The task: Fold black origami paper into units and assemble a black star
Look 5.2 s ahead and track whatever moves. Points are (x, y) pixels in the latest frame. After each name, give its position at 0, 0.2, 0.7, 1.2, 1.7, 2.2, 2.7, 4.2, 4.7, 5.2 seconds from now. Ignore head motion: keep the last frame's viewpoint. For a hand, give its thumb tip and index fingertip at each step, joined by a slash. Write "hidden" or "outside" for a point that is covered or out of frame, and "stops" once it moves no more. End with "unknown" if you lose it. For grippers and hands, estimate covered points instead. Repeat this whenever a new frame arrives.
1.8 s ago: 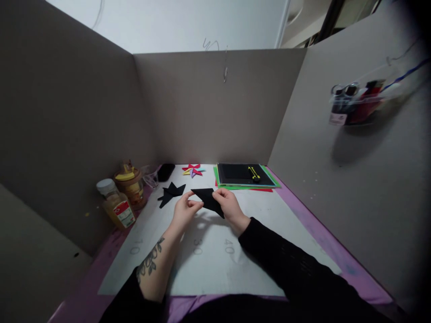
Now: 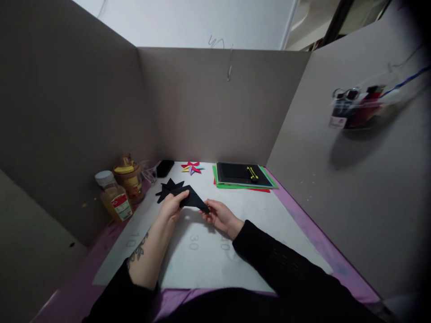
folded black origami paper: (190, 197) (191, 198) (204, 210) (204, 209) (203, 202) (202, 201) (198, 200) (197, 204) stops
left hand: (190, 191)/(188, 189) (191, 193)/(189, 190) (205, 206)/(201, 203) (206, 202)/(206, 202) (204, 200)/(203, 199) (203, 202)/(205, 198) (204, 200)/(204, 197) (200, 196)/(198, 197) (202, 198)/(200, 199) (203, 199)/(202, 200)
right hand: (206, 201)/(204, 206) (204, 203)/(202, 208) (209, 201)/(210, 204) (210, 200)/(210, 199) (210, 196)/(211, 199) (210, 196)/(209, 198) (207, 198)/(206, 200) (205, 206)/(207, 210) (205, 204)/(206, 206) (207, 205)/(208, 204)

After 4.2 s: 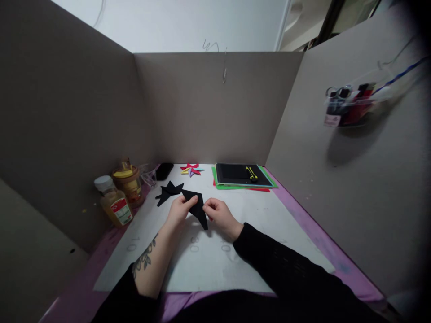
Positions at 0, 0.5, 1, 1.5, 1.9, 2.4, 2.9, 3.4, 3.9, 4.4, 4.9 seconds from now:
left hand: (199, 197)/(197, 199) (201, 199)/(199, 200) (202, 200)/(201, 201) (203, 200)/(200, 199) (203, 200)/(201, 198) (203, 202)/(201, 200) (203, 200)/(198, 193) (207, 203)/(205, 204) (206, 201)/(204, 206) (204, 201)/(201, 200) (204, 203)/(200, 201)

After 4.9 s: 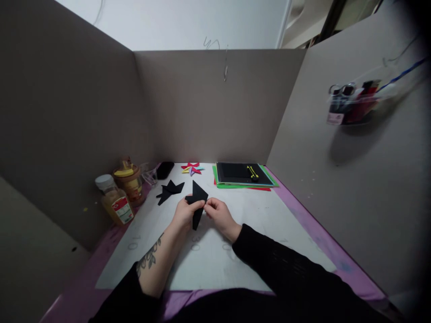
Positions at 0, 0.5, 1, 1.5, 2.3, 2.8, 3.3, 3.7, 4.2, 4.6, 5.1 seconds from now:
folded black origami paper: (198, 201) (202, 203) (202, 201) (205, 205) (202, 200) (204, 198) (214, 192) (208, 200) (202, 210) (200, 211) (203, 207)
left hand: (205, 202)/(201, 200) (209, 210)/(203, 201) (208, 211)/(202, 202) (208, 215)/(203, 206) (206, 210)/(201, 202) (207, 209)/(201, 202) (205, 210)/(200, 199) (206, 202)/(198, 192) (206, 203)/(201, 198) (195, 195)/(190, 191) (189, 190)/(187, 187)
right hand: (205, 205)/(208, 210) (206, 205)/(210, 208) (206, 203)/(209, 206) (210, 197)/(215, 202) (214, 193)/(213, 195) (206, 202)/(210, 205) (218, 192)/(222, 195) (207, 202)/(208, 202) (202, 210)/(205, 210) (202, 212)/(207, 213) (206, 206)/(213, 209)

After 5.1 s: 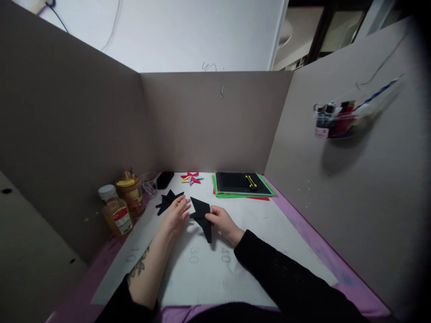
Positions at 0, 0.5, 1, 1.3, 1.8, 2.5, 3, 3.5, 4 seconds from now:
folded black origami paper: (202, 216) (198, 214) (185, 205) (201, 217) (202, 221) (193, 209) (184, 205) (201, 219) (201, 221)
left hand: (188, 199)/(187, 197) (200, 208)/(197, 207) (185, 199)/(182, 200) (203, 211)/(202, 211) (187, 198)/(188, 203) (194, 203)/(192, 205) (185, 199)/(181, 204) (197, 205)/(195, 212) (186, 199)/(188, 203)
right hand: (206, 216)/(212, 218) (202, 219)/(208, 222) (205, 218)/(208, 222) (205, 213)/(210, 220) (205, 217)/(212, 221) (202, 221)/(207, 225) (208, 217)/(209, 221) stops

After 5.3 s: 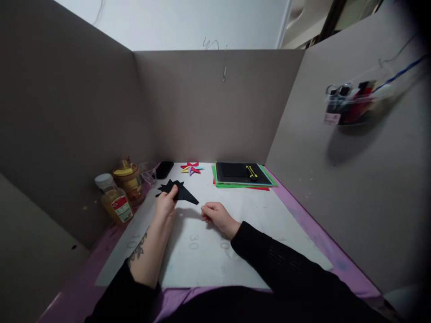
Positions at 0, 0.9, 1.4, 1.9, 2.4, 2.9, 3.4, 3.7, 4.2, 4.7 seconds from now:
folded black origami paper: (181, 192) (204, 197) (201, 197) (200, 196) (201, 197) (200, 198) (199, 197) (203, 198) (209, 191) (199, 211)
left hand: (179, 185)/(176, 190) (205, 205)/(202, 204) (204, 208)/(202, 205) (203, 207)/(199, 206) (203, 208)/(201, 204) (202, 207)/(200, 205) (201, 207)/(199, 204) (204, 210)/(202, 205) (200, 207)/(196, 200) (206, 206)/(201, 201)
right hand: (201, 207)/(203, 215) (207, 199)/(214, 202) (208, 198)/(211, 205) (209, 200)/(211, 204) (204, 205)/(207, 208) (207, 202)/(211, 206) (208, 199)/(210, 202) (204, 206)/(208, 208) (214, 196)/(217, 200) (203, 212)/(205, 214)

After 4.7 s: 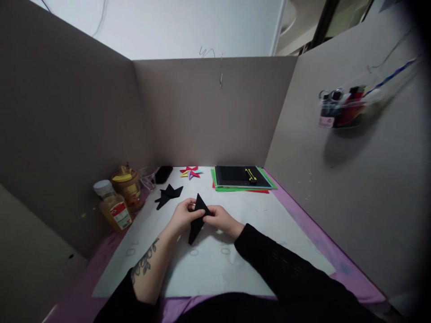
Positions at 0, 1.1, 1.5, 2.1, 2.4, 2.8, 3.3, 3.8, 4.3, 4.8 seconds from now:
folded black origami paper: (199, 216) (204, 217) (202, 217) (192, 204) (192, 202) (196, 203) (185, 198) (200, 208) (199, 209) (190, 203)
left hand: (205, 211)/(200, 206) (201, 204)/(199, 201) (207, 211)/(205, 211) (191, 196)/(190, 197) (193, 198)/(191, 199) (197, 200)/(195, 199) (181, 192)/(178, 196) (204, 205)/(203, 205) (203, 206)/(201, 206) (189, 196)/(187, 197)
right hand: (203, 217)/(205, 219) (212, 209)/(214, 213) (208, 208)/(212, 213) (202, 218)/(208, 221) (204, 215)/(209, 219) (201, 215)/(206, 221) (205, 213)/(205, 219) (205, 209)/(209, 214) (204, 212)/(209, 217) (203, 216)/(206, 221)

